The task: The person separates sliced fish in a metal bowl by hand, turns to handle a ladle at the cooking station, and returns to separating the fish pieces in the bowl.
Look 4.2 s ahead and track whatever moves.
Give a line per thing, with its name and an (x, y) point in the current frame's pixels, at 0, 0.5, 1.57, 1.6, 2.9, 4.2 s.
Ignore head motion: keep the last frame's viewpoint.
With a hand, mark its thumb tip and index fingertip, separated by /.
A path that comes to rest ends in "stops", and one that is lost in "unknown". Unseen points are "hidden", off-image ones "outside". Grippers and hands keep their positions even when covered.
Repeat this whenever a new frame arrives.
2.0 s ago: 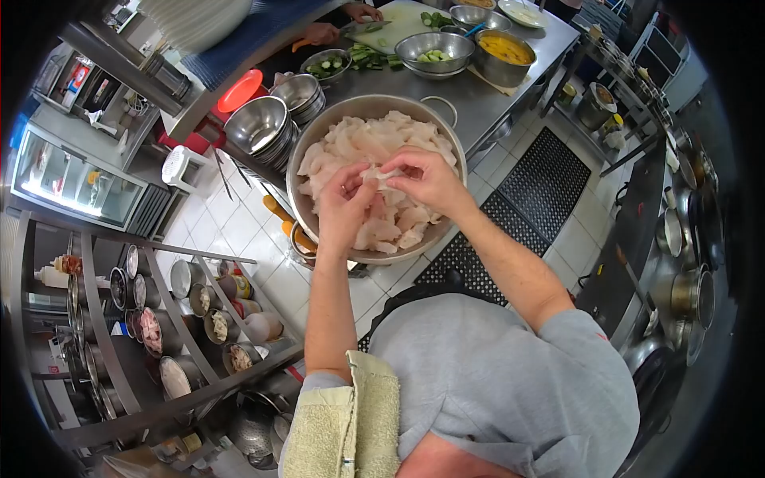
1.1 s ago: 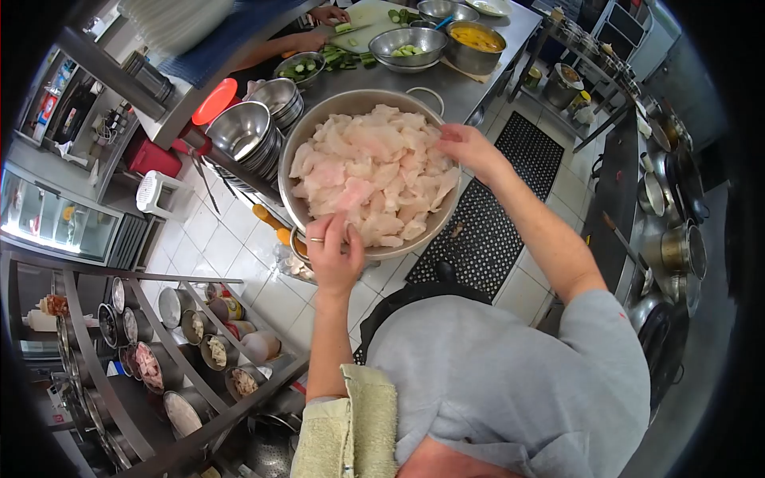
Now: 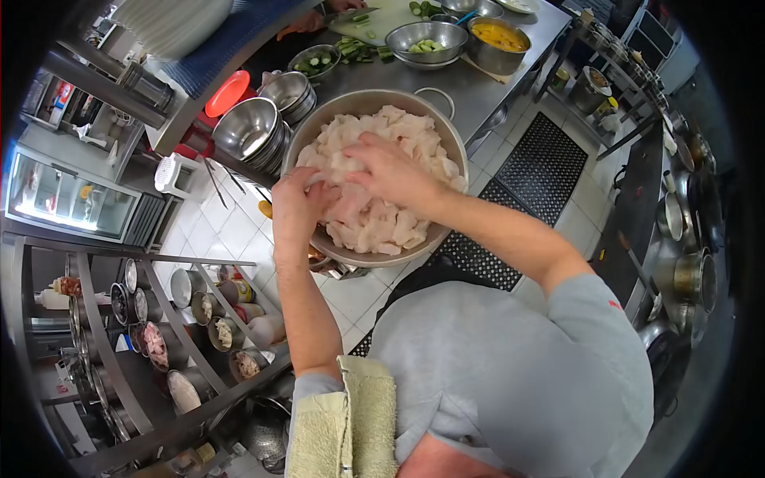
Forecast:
pale raw fish slice: hidden (331, 115) (346, 101) (343, 101) (348, 148) (342, 162)
left hand: (320, 184)/(318, 171) (302, 175)/(296, 167) (323, 159)/(315, 143) (324, 160)/(315, 143) (341, 163)/(334, 142) (336, 167)/(330, 156)
right hand: (350, 178)/(347, 151) (336, 124)/(322, 119) (350, 117)/(345, 101) (345, 118)/(342, 102) (359, 156)/(343, 138) (353, 170)/(345, 159)

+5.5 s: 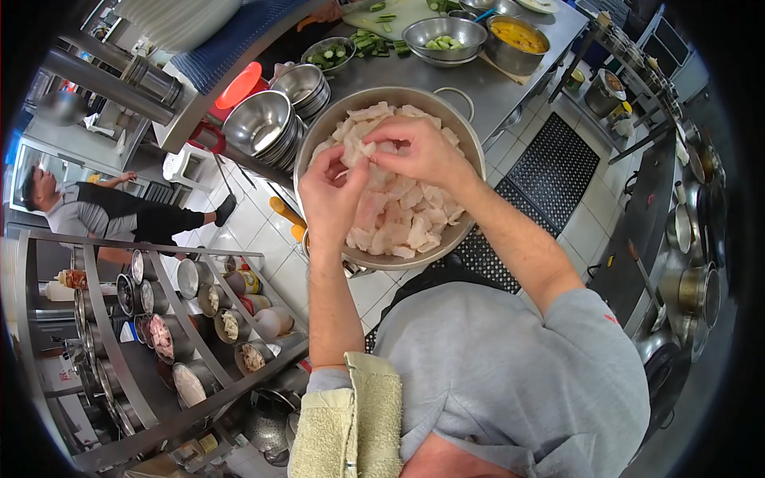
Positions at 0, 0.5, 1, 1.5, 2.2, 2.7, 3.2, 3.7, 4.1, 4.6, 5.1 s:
pale raw fish slice: (357, 151) (355, 149) (357, 155) (356, 151) (357, 142) (363, 142) (361, 149) (353, 156) (354, 149) (368, 148) (375, 146)
left hand: (365, 163)/(350, 147) (354, 160)/(346, 146) (362, 163)/(348, 148) (358, 155)/(346, 149) (351, 151)/(341, 143) (346, 155)/(342, 141) (345, 157)/(341, 142) (360, 165)/(349, 151) (359, 161)/(344, 143) (366, 161)/(358, 144) (370, 160)/(362, 144)
right hand: (377, 158)/(365, 143) (374, 157)/(366, 142) (374, 158)/(369, 141) (375, 158)/(368, 137) (372, 153)/(365, 129) (381, 134)/(367, 115) (387, 152)/(376, 135) (376, 165)/(351, 146) (377, 157)/(357, 132) (372, 145)/(367, 123) (380, 142)/(371, 127)

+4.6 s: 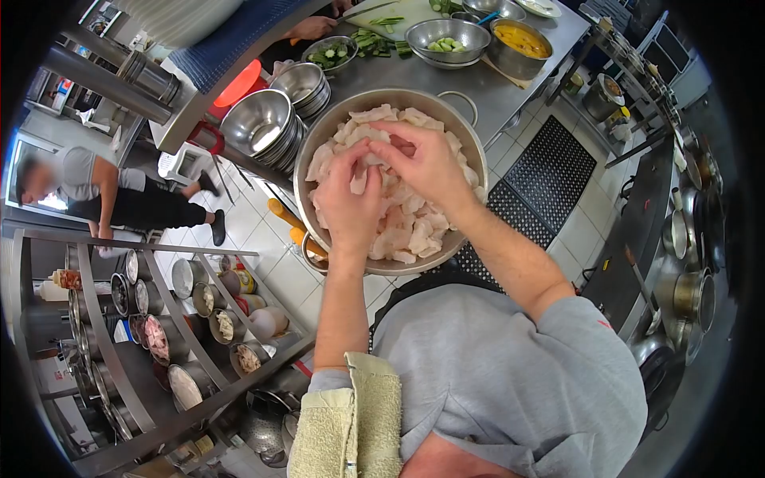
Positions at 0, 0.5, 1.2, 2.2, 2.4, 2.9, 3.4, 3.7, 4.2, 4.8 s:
pale raw fish slice: (373, 152) (380, 151) (354, 148) (353, 153) (353, 150) (361, 149) (361, 150) (364, 150) (359, 163) hidden
left hand: (370, 165)/(362, 148) (374, 165)/(367, 148) (358, 165)/(354, 149) (341, 163)/(351, 151) (338, 163)/(347, 148) (363, 160)/(357, 145) (357, 162)/(358, 153) (356, 164)/(357, 152) (355, 182)/(347, 163) (364, 225)/(355, 203)
right hand: (377, 149)/(371, 127) (386, 147)/(376, 131) (381, 161)/(369, 143) (375, 145)/(365, 140) (376, 145)/(366, 138) (387, 151)/(376, 143) (386, 157)/(381, 146) (380, 153)/(371, 136) (371, 168)/(356, 145) (440, 142)/(441, 137)

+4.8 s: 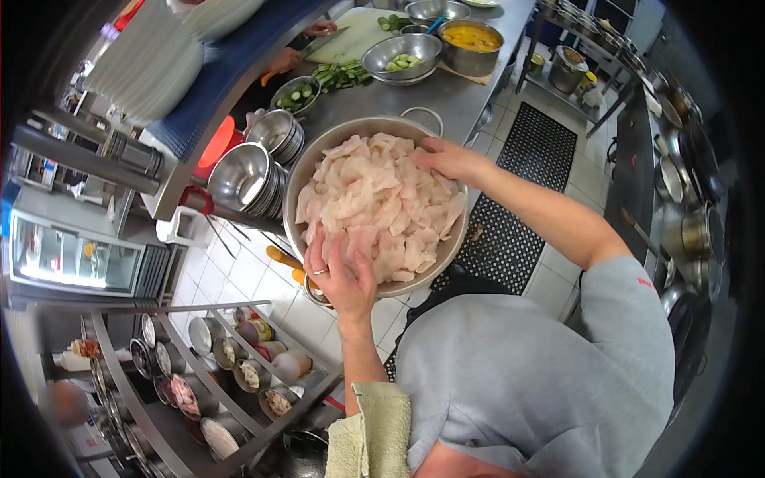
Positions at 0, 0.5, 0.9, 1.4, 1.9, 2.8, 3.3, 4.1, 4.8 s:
pale raw fish slice: hidden hidden (379, 143) (343, 153) (329, 163) (361, 189) (356, 193) (360, 188) (344, 170)
left hand: (355, 254)/(342, 236) (354, 257)/(341, 244) (362, 261)/(356, 248) (365, 267)/(361, 258) (358, 266)/(351, 252) (363, 206)/(347, 188) (357, 211)/(344, 193) (353, 205)/(345, 186) (339, 198)/(336, 184)
right hand: (410, 160)/(412, 155) (385, 171)/(392, 150) (390, 168)/(379, 152) (356, 187)/(345, 159) (341, 179)/(315, 153) (375, 198)/(359, 176) (369, 207)/(366, 191) (378, 186)/(360, 171) (358, 178)/(341, 141)

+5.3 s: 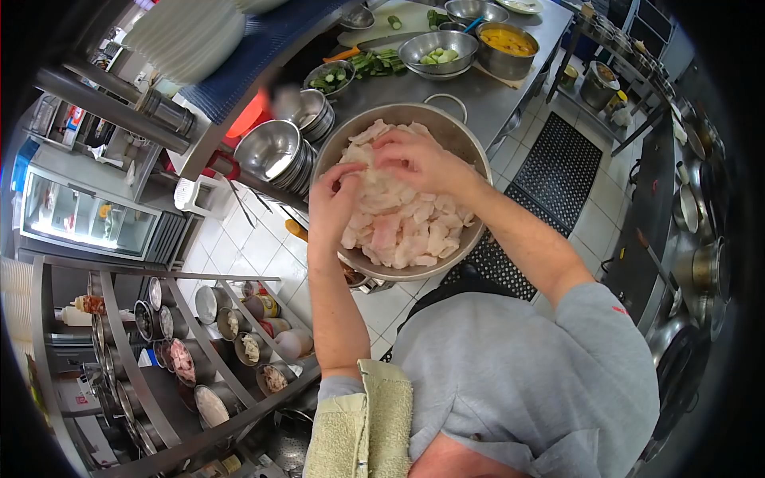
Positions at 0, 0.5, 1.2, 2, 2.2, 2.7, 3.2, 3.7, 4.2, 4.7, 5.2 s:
left hand: (354, 179)/(361, 171) (364, 176)/(364, 168) (365, 181)/(361, 166) (376, 178)/(365, 178) (374, 173)/(360, 162) (380, 179)/(365, 158) (386, 182)/(365, 157) (382, 192)/(363, 167) (378, 212)/(370, 191) (365, 215)/(366, 197) (361, 212)/(359, 197)
right hand: (387, 171)/(373, 155) (384, 180)/(371, 165) (390, 168)/(373, 153) (389, 162)/(362, 143) (390, 165)/(362, 143) (397, 167)/(370, 140) (396, 170)/(372, 142) (389, 134)/(366, 120) (387, 180)/(363, 157) (389, 180)/(367, 162) (389, 176)/(376, 161)

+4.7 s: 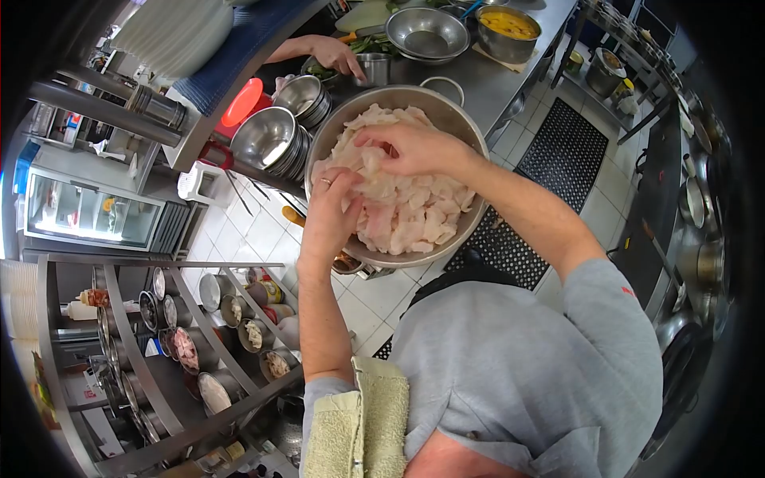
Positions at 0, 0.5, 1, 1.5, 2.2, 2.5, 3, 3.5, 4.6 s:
pale raw fish slice: hidden hidden hidden hidden (375, 149) (365, 150) (360, 150) hidden hidden
left hand: (358, 201)/(358, 182) (354, 198)/(352, 183) (362, 180)/(352, 162) (371, 191)/(365, 178) (321, 178)/(315, 167) (377, 161)/(361, 136) (357, 159)/(349, 143) (312, 176)/(305, 158) (321, 234)/(311, 227)
right hand: (382, 166)/(359, 147) (382, 161)/(369, 146) (388, 175)/(367, 163) (398, 185)/(378, 178) (387, 152)/(382, 142) (372, 142)/(366, 136) (378, 165)/(373, 134) (423, 117)/(415, 100) (418, 143)/(416, 157)

